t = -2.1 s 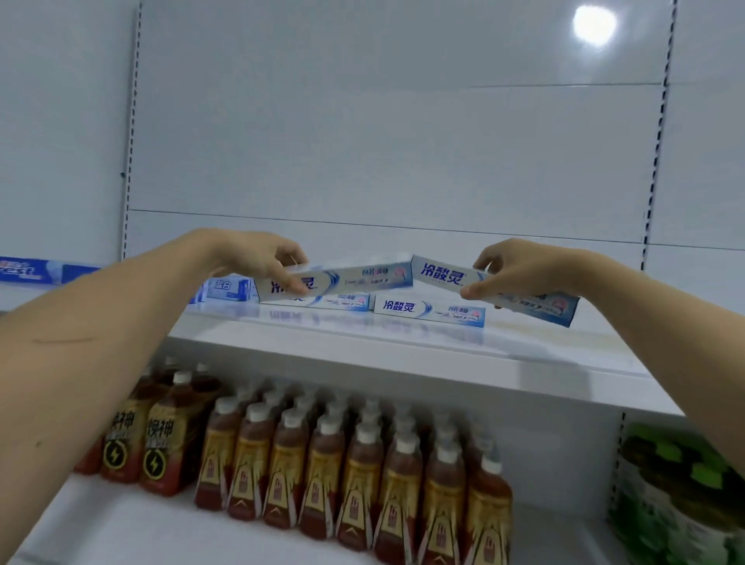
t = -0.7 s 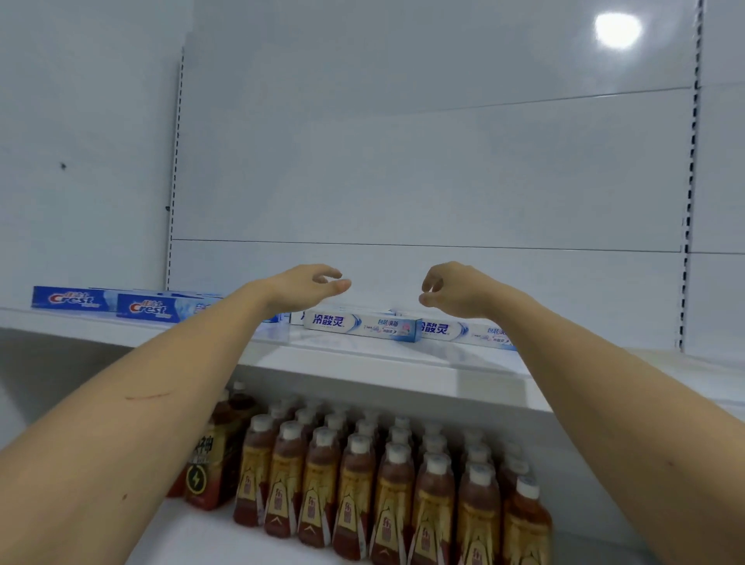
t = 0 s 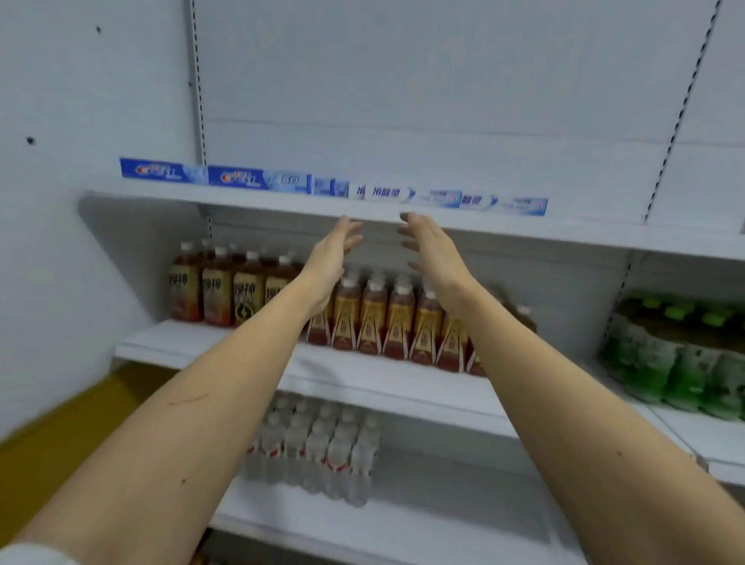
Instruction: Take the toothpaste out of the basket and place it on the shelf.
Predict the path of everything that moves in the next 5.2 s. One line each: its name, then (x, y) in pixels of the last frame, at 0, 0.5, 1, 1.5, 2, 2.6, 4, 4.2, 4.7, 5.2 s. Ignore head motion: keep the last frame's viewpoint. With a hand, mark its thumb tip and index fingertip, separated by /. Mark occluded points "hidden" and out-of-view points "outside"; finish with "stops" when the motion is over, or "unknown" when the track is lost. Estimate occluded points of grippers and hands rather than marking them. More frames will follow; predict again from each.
white and blue toothpaste box: hidden hidden hidden outside outside outside outside outside outside (302, 483)
white and blue toothpaste box: hidden hidden hidden outside outside hidden outside outside outside (354, 541)
left hand: (343, 219)/(363, 225) (333, 395)/(348, 393) (382, 545)/(382, 552) outside outside outside outside outside outside (275, 449)/(312, 462)
right hand: (411, 214)/(400, 215) (397, 403)/(380, 402) (419, 556)/outside outside outside outside outside outside outside (311, 508)/(314, 505)

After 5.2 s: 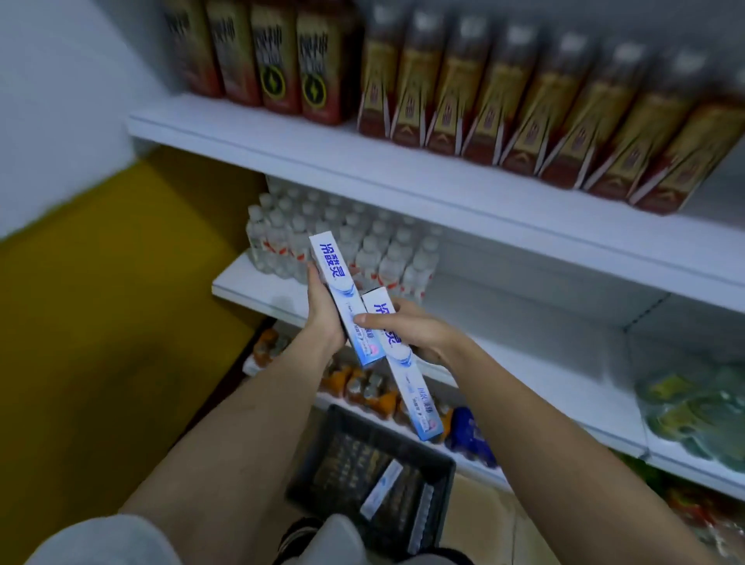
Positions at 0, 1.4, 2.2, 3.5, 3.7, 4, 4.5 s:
white and blue toothpaste box: (347, 298) (440, 65) outside outside outside stops
white and blue toothpaste box: (403, 363) outside hidden outside outside stops
left hand: (316, 259)/(360, 278) (486, 91)/(458, 100) outside outside outside outside outside
right hand: (357, 325)/(360, 321) outside outside outside outside outside outside

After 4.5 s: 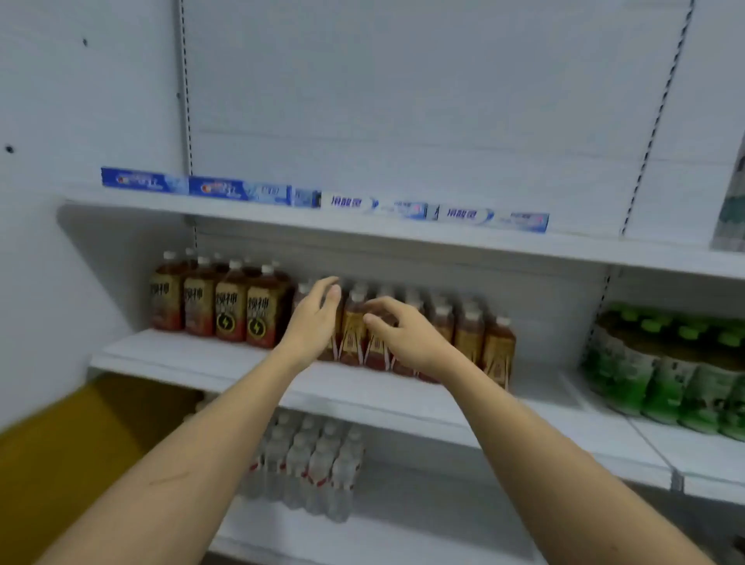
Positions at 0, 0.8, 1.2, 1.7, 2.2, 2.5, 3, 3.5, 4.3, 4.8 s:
white and blue toothpaste box: hidden outside outside outside outside outside outside outside (288, 502) (304, 423)
white and blue toothpaste box: hidden outside outside outside outside outside outside outside (336, 524) (370, 417)
left hand: (336, 294)/(340, 286) outside outside outside outside outside outside outside (292, 480)/(296, 484) (277, 408)/(287, 391)
right hand: (364, 324)/(361, 315) outside outside outside outside outside outside outside (304, 534)/(314, 509) (339, 442)/(343, 416)

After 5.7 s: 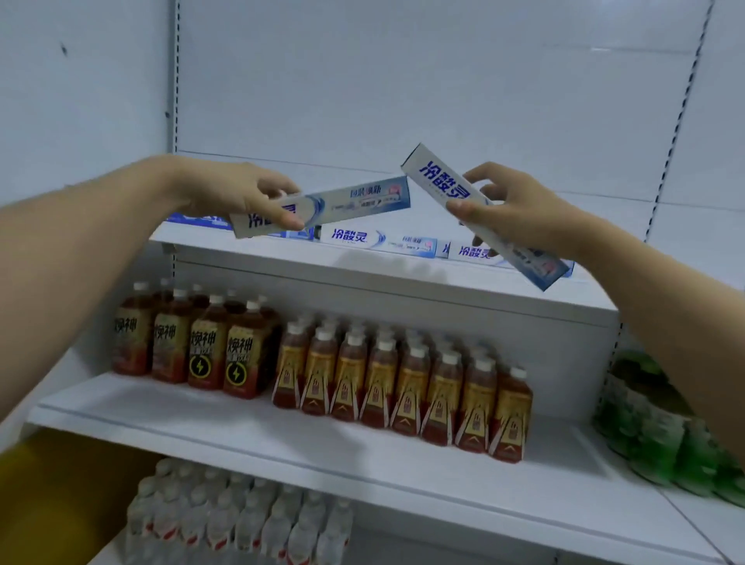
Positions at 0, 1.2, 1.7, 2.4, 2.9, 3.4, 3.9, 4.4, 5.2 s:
white and blue toothpaste box: (380, 240) (380, 240) (380, 240) (323, 230) (378, 213) (384, 202) (355, 220) hidden hidden
white and blue toothpaste box: (322, 207) (388, 240) stops
white and blue toothpaste box: (484, 217) (460, 205) (460, 205) (460, 205) (460, 205) (460, 205) (460, 205) (460, 205) hidden
left hand: (313, 229)/(309, 215) (307, 191)/(312, 194) (309, 235)/(314, 223) (312, 234)/(319, 230) (343, 199)/(347, 191) (342, 187)/(345, 180) (334, 209)/(338, 225) (253, 198)/(252, 204) (37, 180)/(55, 190)
right hand: (449, 204)/(456, 190) (474, 202)/(460, 198) (400, 224)/(402, 232) (393, 228)/(402, 239) (367, 227)/(371, 204) (376, 215)/(368, 201) (367, 221)/(368, 230) (293, 189)/(290, 194) (75, 197)/(120, 194)

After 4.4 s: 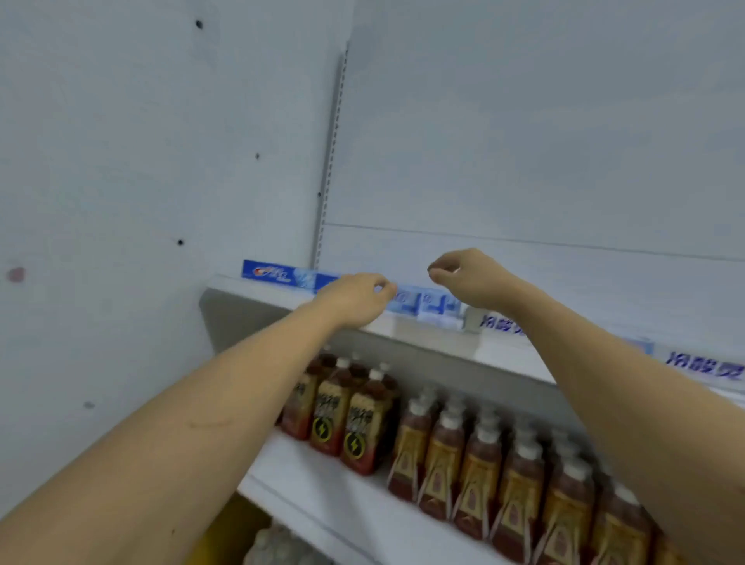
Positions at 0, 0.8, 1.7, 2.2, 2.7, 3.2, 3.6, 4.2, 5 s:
blue Crest toothpaste box: (279, 275) (279, 275) (302, 281) (331, 285) (338, 289) (337, 289) (336, 287) (337, 287) (298, 276)
left hand: (393, 281)/(389, 284) (227, 263)/(237, 268) (265, 279)/(286, 257) (301, 284)/(311, 274) (333, 256)/(324, 276) (327, 262)/(322, 279) (324, 253)/(318, 273) (325, 253)/(320, 274) (339, 290)/(365, 277)
right hand: (433, 272)/(428, 276) (249, 278)/(280, 272) (317, 283)/(330, 267) (344, 290)/(359, 277) (361, 257)/(381, 268) (361, 265)/(376, 275) (369, 267)/(376, 276) (363, 264)/(371, 269) (372, 289)/(389, 282)

